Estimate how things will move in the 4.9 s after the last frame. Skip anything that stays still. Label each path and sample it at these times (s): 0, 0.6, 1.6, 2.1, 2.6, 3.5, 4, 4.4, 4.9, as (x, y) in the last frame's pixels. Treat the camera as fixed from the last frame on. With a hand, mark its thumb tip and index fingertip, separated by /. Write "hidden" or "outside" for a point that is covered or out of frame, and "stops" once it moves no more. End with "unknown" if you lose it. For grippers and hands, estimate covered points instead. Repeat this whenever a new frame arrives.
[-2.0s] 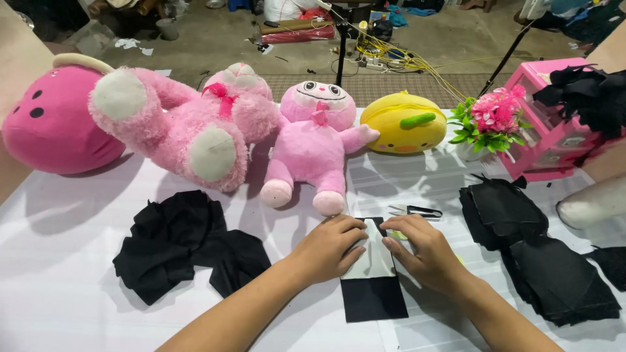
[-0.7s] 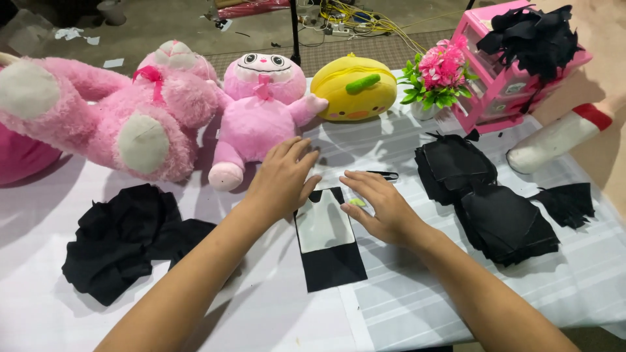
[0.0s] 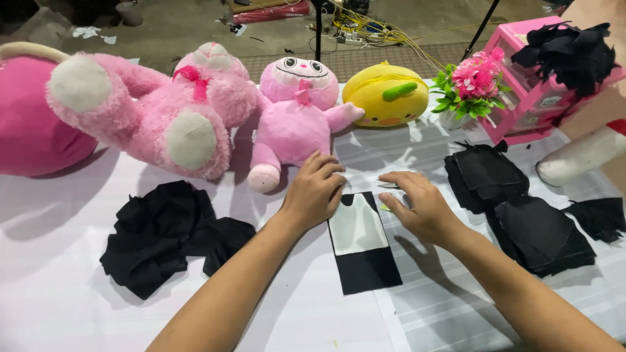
black thread snips: (388, 186) (388, 186) (388, 186) (388, 186) (388, 186) (388, 186) (425, 176) (428, 177) (430, 185)
left hand: (342, 187)/(344, 183) (341, 188)/(341, 186) (311, 98)/(303, 73) (266, 126)/(277, 125) (403, 217)/(406, 169) (344, 184)/(348, 172) (412, 195)/(415, 186) (421, 192)/(423, 183) (421, 189)/(425, 188)
right hand: (382, 194)/(381, 179) (365, 180)/(364, 162) (386, 169)/(393, 135) (382, 153)/(379, 162) (400, 118)/(352, 119) (453, 150)/(446, 139) (454, 166)/(453, 160) (467, 162)/(465, 157) (463, 166)/(460, 158)

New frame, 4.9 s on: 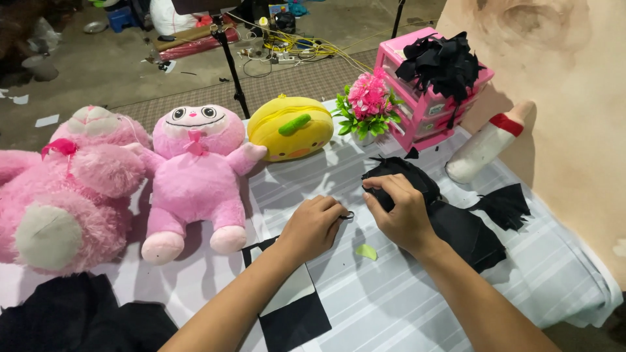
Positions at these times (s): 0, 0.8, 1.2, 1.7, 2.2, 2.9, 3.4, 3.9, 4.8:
black thread snips: (344, 215) (363, 206) (353, 216) hidden hidden (342, 226) stops
left hand: (340, 219)/(343, 217) (313, 224)/(316, 215) (241, 323)/(243, 310) (247, 328)/(250, 316) (272, 265)/(272, 267) (254, 319)/(239, 264) (261, 328)/(242, 261) (264, 309)/(253, 292) (270, 287)/(277, 264)
right hand: (368, 192)/(364, 185) (355, 212)/(346, 199) (350, 222)/(341, 199) (312, 239)/(309, 234) (312, 235)/(308, 234) (279, 296)/(268, 264) (283, 300)/(271, 270) (280, 303)/(267, 266) (332, 219)/(321, 217)

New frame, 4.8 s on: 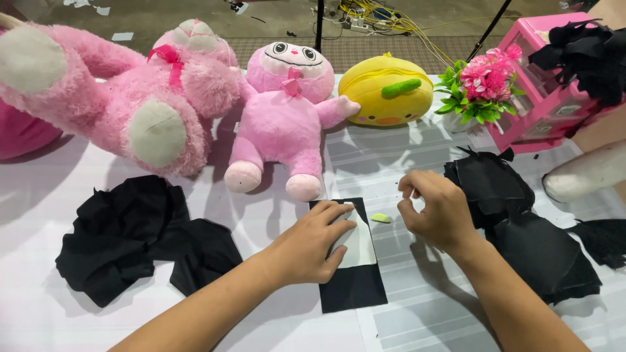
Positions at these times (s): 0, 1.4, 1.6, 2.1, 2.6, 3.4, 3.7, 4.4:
small yellow-green tailor's chalk: (380, 218) (384, 199) (387, 193) (372, 185) (372, 200) (359, 209) (360, 203) (358, 208)
right hand: (411, 198)/(402, 193) (381, 206)/(383, 200) (387, 201)/(388, 192) (379, 191)/(377, 183) (378, 197)/(374, 192) (361, 205)/(357, 205) (365, 200)/(357, 199) (364, 207)/(357, 205)

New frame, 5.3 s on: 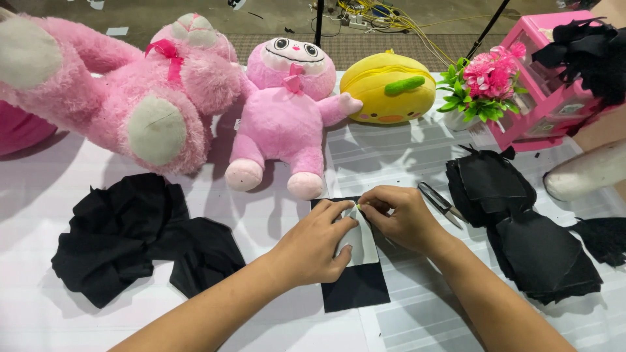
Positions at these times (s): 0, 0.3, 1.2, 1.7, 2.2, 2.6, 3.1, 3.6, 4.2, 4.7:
small yellow-green tailor's chalk: (358, 207) (360, 209) (364, 213) (371, 221) (371, 217) (372, 220) (373, 220) (371, 219) (367, 218) (379, 231)
left hand: (348, 247)/(355, 226) (350, 246)/(355, 225) (351, 246)/(357, 224) (352, 246)/(358, 222) (351, 246)/(357, 222) (352, 247)/(358, 223) (352, 247)/(358, 222) (352, 247)/(358, 222) (352, 247)/(358, 222) (350, 246)/(355, 209)
right hand: (365, 205)/(359, 202) (370, 215)/(365, 215) (366, 212)/(365, 211) (374, 217)/(369, 216) (373, 215)/(371, 214) (373, 216)/(370, 216) (376, 213)/(371, 214) (377, 213)/(370, 214) (372, 213)/(366, 214) (381, 217)/(365, 218)

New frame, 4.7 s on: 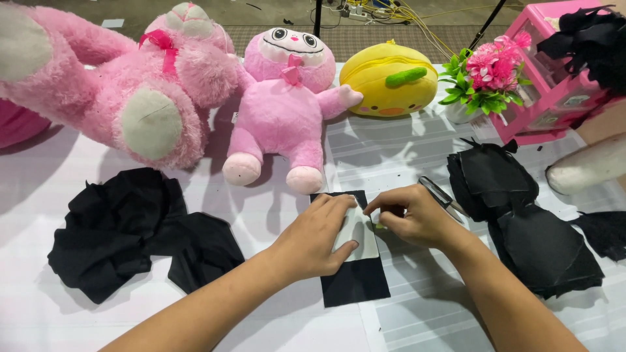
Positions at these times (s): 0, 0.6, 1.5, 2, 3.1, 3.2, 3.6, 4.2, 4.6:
small yellow-green tailor's chalk: (379, 226) hidden hidden hidden hidden hidden hidden (383, 200) (343, 261)
left hand: (350, 242)/(355, 205) (350, 242)/(354, 194) (350, 244)/(353, 200) (347, 239)/(352, 201) (326, 236)/(348, 227) (323, 236)/(349, 228) (324, 234)/(356, 229) (330, 244)/(359, 233) (322, 251)/(363, 239)
right hand: (382, 212)/(366, 213) (374, 212)/(359, 206) (371, 214)/(350, 198) (372, 211)/(352, 198) (371, 214)/(353, 200) (372, 214)/(353, 201) (374, 212)/(358, 204) (393, 204)/(387, 198) (349, 267)/(352, 264)

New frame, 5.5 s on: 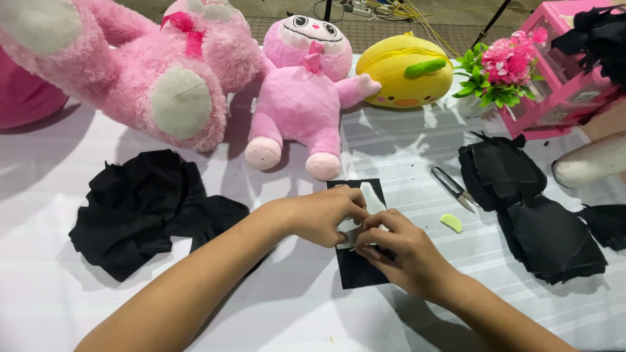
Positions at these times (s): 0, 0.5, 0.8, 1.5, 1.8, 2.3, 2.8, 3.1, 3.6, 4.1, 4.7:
small yellow-green tailor's chalk: (353, 249) (339, 248) (347, 247) (340, 249) (354, 246) (355, 247) (371, 243) (375, 244) (381, 245) (367, 244) (381, 244)
left hand: (347, 243)/(359, 238) (347, 241)/(378, 231) (352, 241)/(375, 232) (348, 241)/(372, 235) (344, 239)/(380, 228) (343, 238)/(381, 226) (344, 238)/(381, 224) (347, 244)/(374, 241) stops
right hand: (361, 249)/(361, 250) (346, 248)/(346, 248) (354, 249)/(357, 249) (348, 246)/(349, 250) (361, 250)/(363, 251) (363, 249)/(365, 251) (377, 246)/(377, 246) (358, 244)/(361, 250) (390, 250)/(391, 248) (377, 243)/(377, 245) (391, 248)/(388, 245)

